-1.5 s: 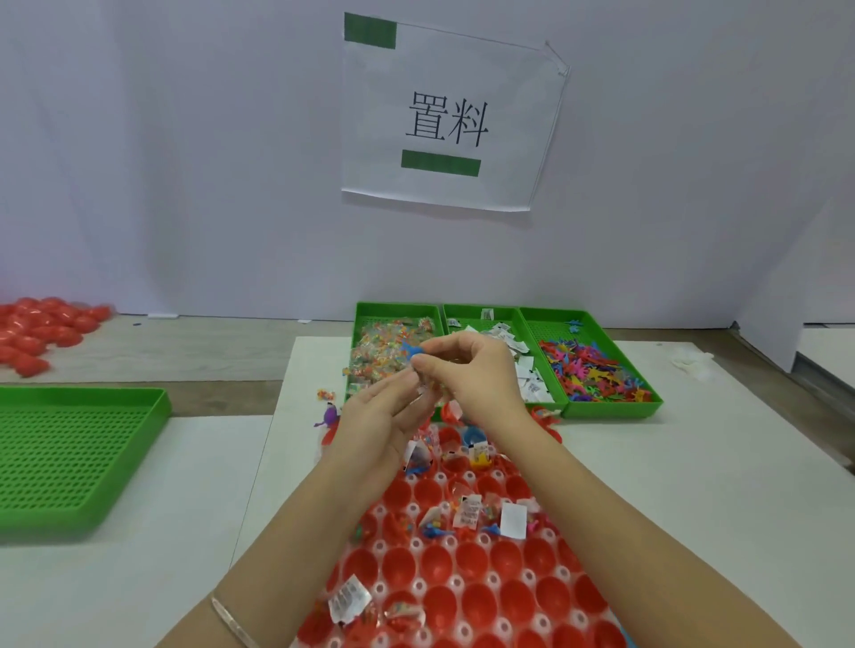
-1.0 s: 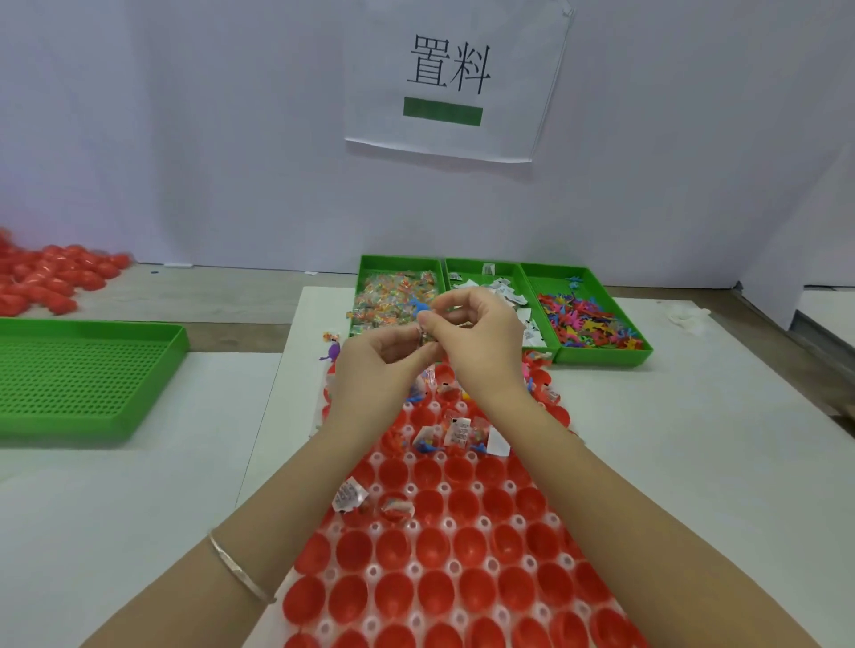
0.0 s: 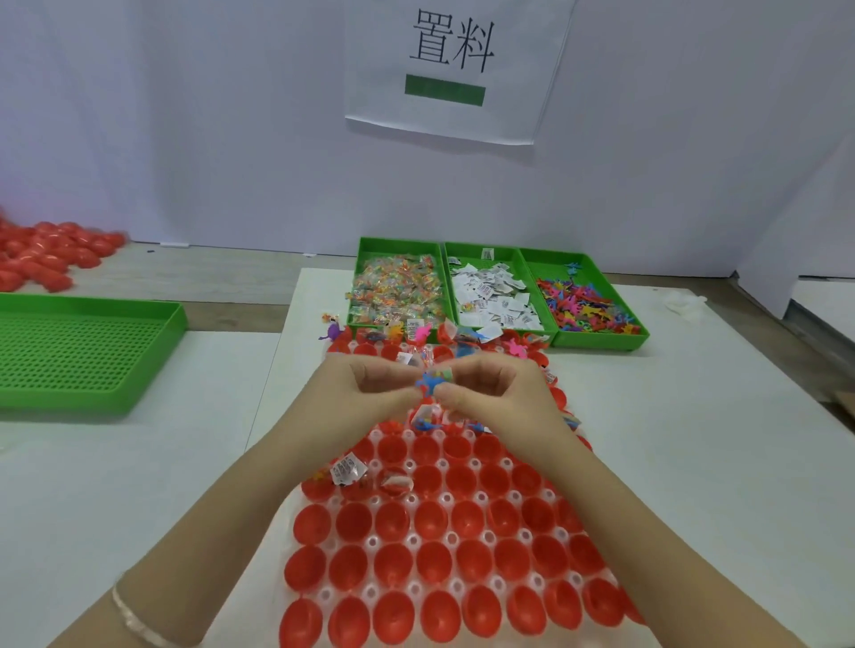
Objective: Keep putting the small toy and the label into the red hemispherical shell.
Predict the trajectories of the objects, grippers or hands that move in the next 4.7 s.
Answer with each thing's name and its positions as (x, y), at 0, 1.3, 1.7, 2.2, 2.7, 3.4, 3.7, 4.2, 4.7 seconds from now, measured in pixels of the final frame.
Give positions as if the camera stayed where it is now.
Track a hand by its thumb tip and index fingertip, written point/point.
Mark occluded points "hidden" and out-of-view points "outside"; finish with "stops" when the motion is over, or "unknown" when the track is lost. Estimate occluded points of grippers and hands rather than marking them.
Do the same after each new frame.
blue toy with label and packet: (430, 382) (430, 483) stops
pink toy with label and packet: hidden hidden hidden hidden (592, 274) (472, 261) (482, 270) (521, 269) (545, 275)
left hand: (425, 392)/(430, 374) (433, 468)/(425, 441) (387, 280)/(396, 278) (414, 288)/(416, 285) (425, 293)/(426, 298) (466, 259)/(473, 254) (462, 269)/(475, 258) (420, 290)/(419, 295) (484, 313)/(487, 313)
right hand: (436, 392)/(431, 377) (441, 463)/(425, 437) (549, 282)/(544, 272) (568, 307)/(565, 307) (589, 276)/(598, 248) (469, 266)/(473, 250) (480, 271)/(477, 268) (518, 269)/(518, 263) (542, 275)/(542, 269)

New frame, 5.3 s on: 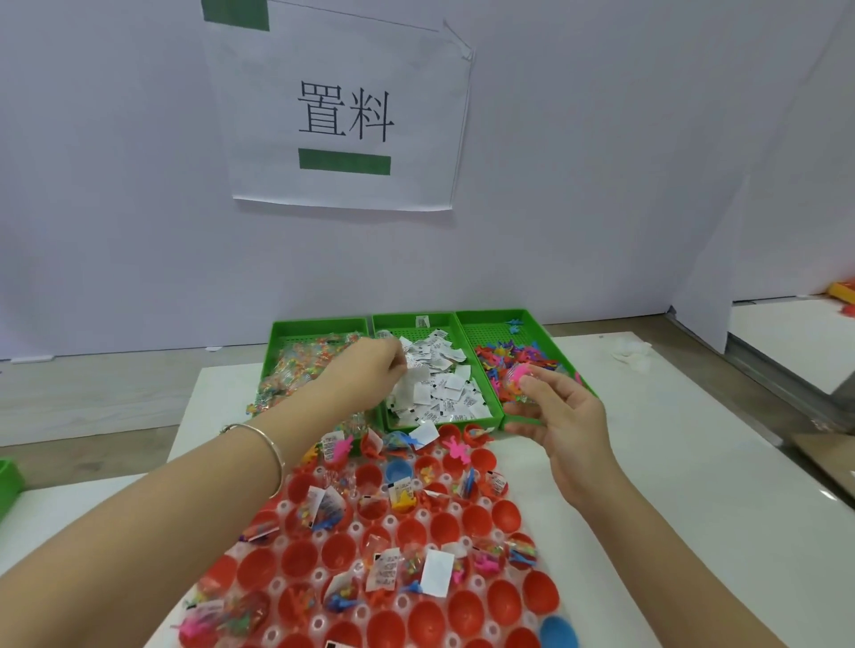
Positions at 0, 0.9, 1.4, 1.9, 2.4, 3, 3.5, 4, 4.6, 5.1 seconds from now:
pink toy with label and packet: (518, 378) (375, 432) (343, 513) (334, 538) outside outside outside stops
left hand: (400, 361)/(398, 365) (384, 452)/(377, 441) (358, 515)/(362, 510) (350, 544)/(345, 550) (312, 607)/(314, 585) outside/(394, 628) outside/(391, 641) (331, 621)/(327, 570) (270, 488)/(274, 473) (370, 355)/(377, 352)
right hand: (517, 378)/(514, 370) (379, 445)/(367, 428) (345, 525)/(337, 505) (351, 536)/(342, 521) outside outside outside outside (461, 481)/(463, 487) (504, 401)/(505, 388)

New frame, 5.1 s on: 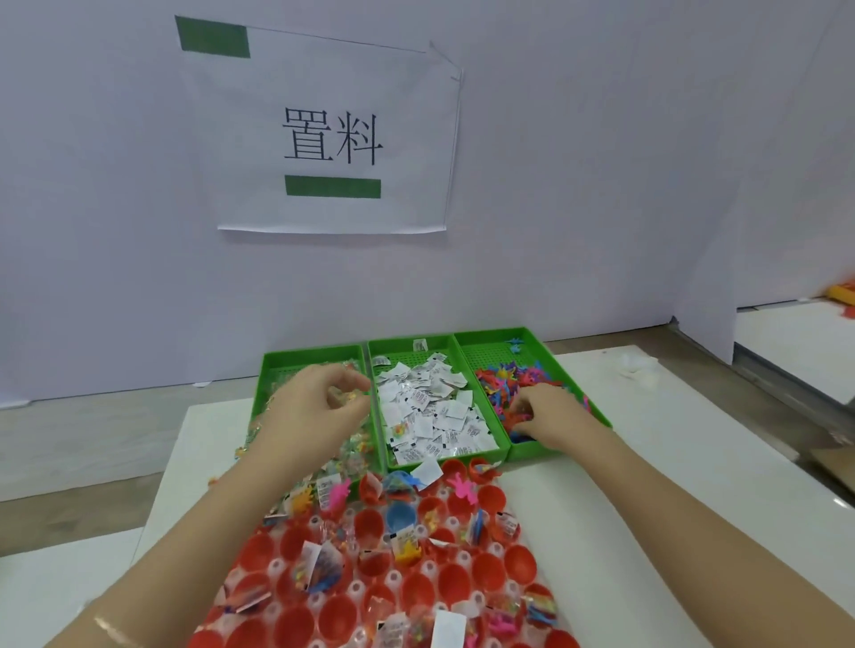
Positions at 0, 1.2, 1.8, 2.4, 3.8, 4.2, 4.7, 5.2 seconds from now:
red toy with label and packet: hidden (459, 388) (453, 402) (477, 418) outside outside outside outside
left hand: (366, 390)/(374, 387) (402, 371)/(392, 380) (412, 399)/(417, 392) (330, 389)/(332, 406) outside outside outside outside
right hand: (509, 427)/(510, 413) (457, 388)/(461, 392) (448, 394)/(454, 379) (475, 410)/(477, 399) outside outside outside outside

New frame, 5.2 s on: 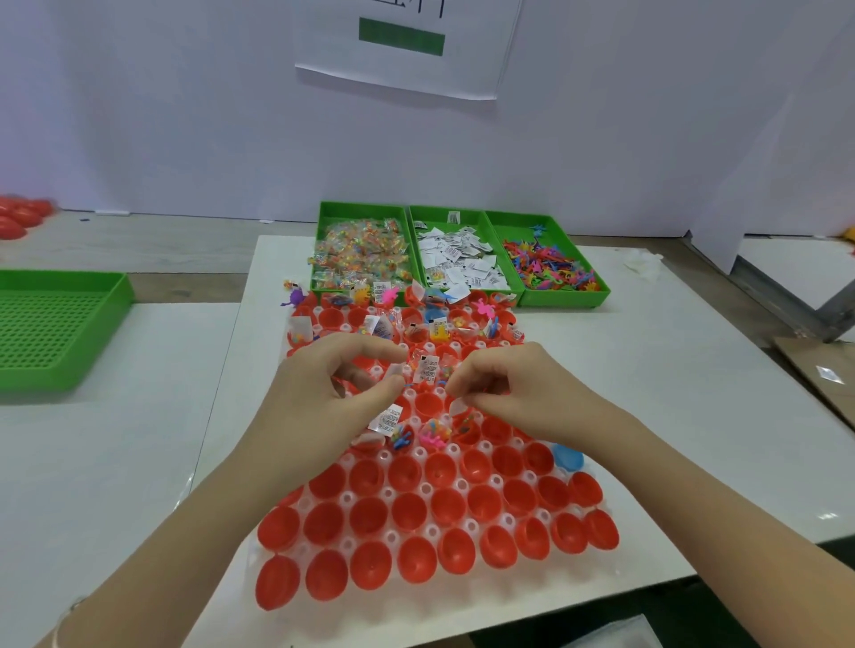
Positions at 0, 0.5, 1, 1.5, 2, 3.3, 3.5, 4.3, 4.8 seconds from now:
second blue toy with label and packet: hidden hidden hidden hidden hidden (567, 244) (575, 263) (468, 216) (437, 281)
left hand: (401, 373)/(409, 355) (402, 359)/(403, 341) (370, 285)/(377, 279) (404, 258)/(413, 254) (408, 263)/(412, 264) (458, 274)/(459, 276) (453, 259)/(447, 271) (449, 248)/(442, 256) (430, 301)/(422, 300)
right hand: (472, 397)/(446, 394) (472, 414)/(455, 413) (527, 271)/(519, 262) (520, 281)/(515, 271) (531, 262)/(538, 259) (572, 242)/(575, 237) (575, 269)/(579, 262) (460, 226)/(460, 209) (429, 290)/(434, 270)

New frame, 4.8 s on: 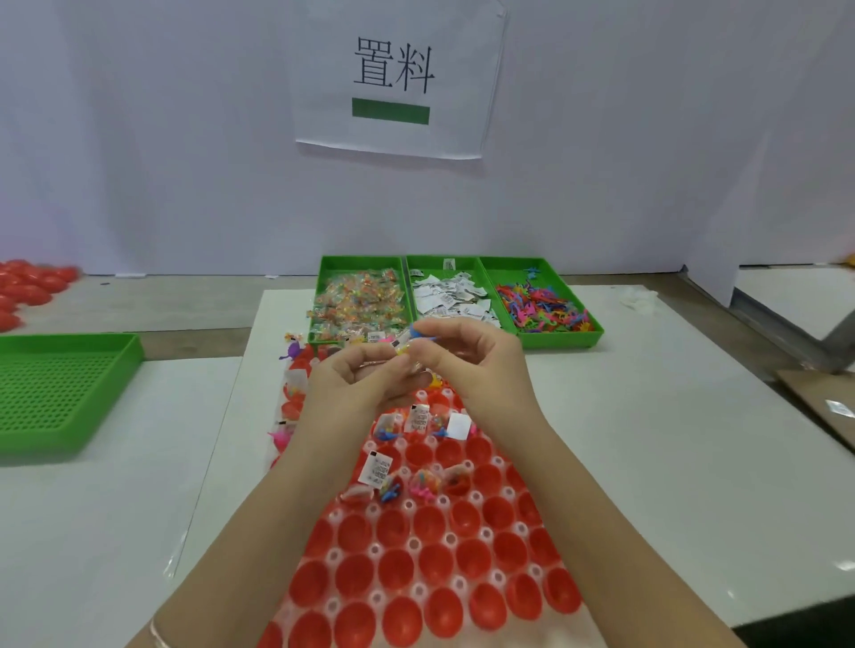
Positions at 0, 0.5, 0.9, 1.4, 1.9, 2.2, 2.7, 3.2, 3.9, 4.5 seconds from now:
second blue toy with label and packet: (412, 339) (407, 373) (482, 452) (481, 478) (478, 480) (482, 475) (490, 473) (482, 473) (487, 458) hidden
left hand: (410, 356)/(405, 353) (406, 390)/(400, 379) (399, 434)/(401, 410) (311, 446)/(319, 420) (303, 439)/(313, 421) (310, 439)/(317, 424) (306, 449)/(311, 422) (322, 451)/(328, 424) (362, 302)/(367, 291) (433, 297)/(440, 291)
right hand: (409, 345)/(411, 327) (410, 391)/(408, 360) (479, 462)/(485, 452) (484, 485)/(484, 479) (481, 482)/(483, 484) (487, 478)/(481, 475) (494, 480)/(491, 443) (491, 470)/(493, 471) (560, 319)/(562, 309) (516, 299)/(513, 298)

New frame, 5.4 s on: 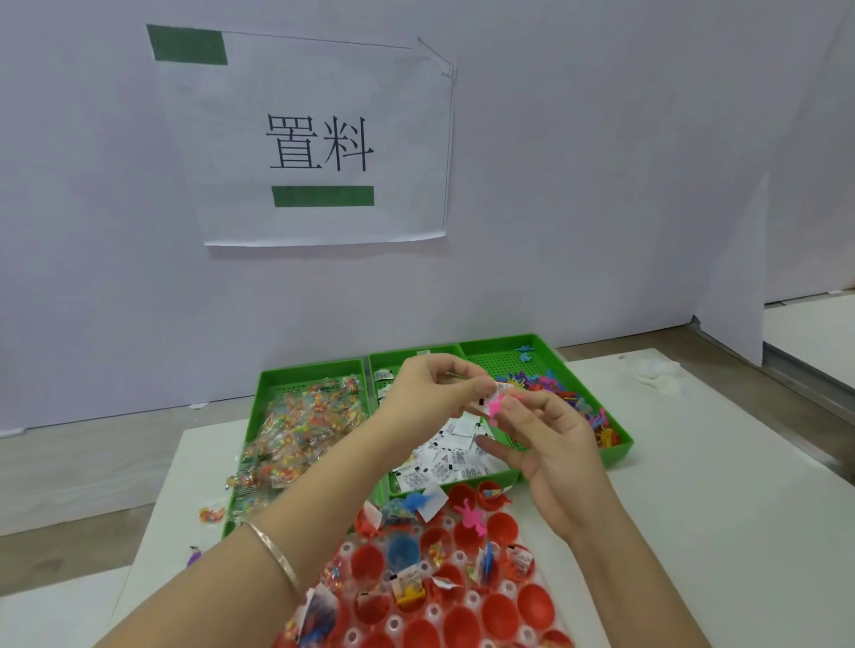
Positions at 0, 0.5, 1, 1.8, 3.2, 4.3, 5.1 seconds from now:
second pink toy with label and packet: (496, 404) (511, 403) (495, 415) (441, 446) outside outside outside
left hand: (496, 384)/(492, 385) (339, 424)/(334, 409) (334, 411)/(323, 430) (424, 446)/(420, 480) outside outside (114, 647)/(128, 634)
right hand: (503, 405)/(500, 400) (522, 397)/(530, 371) (502, 410)/(504, 388) (447, 450)/(443, 436) outside outside (622, 404)/(610, 396)

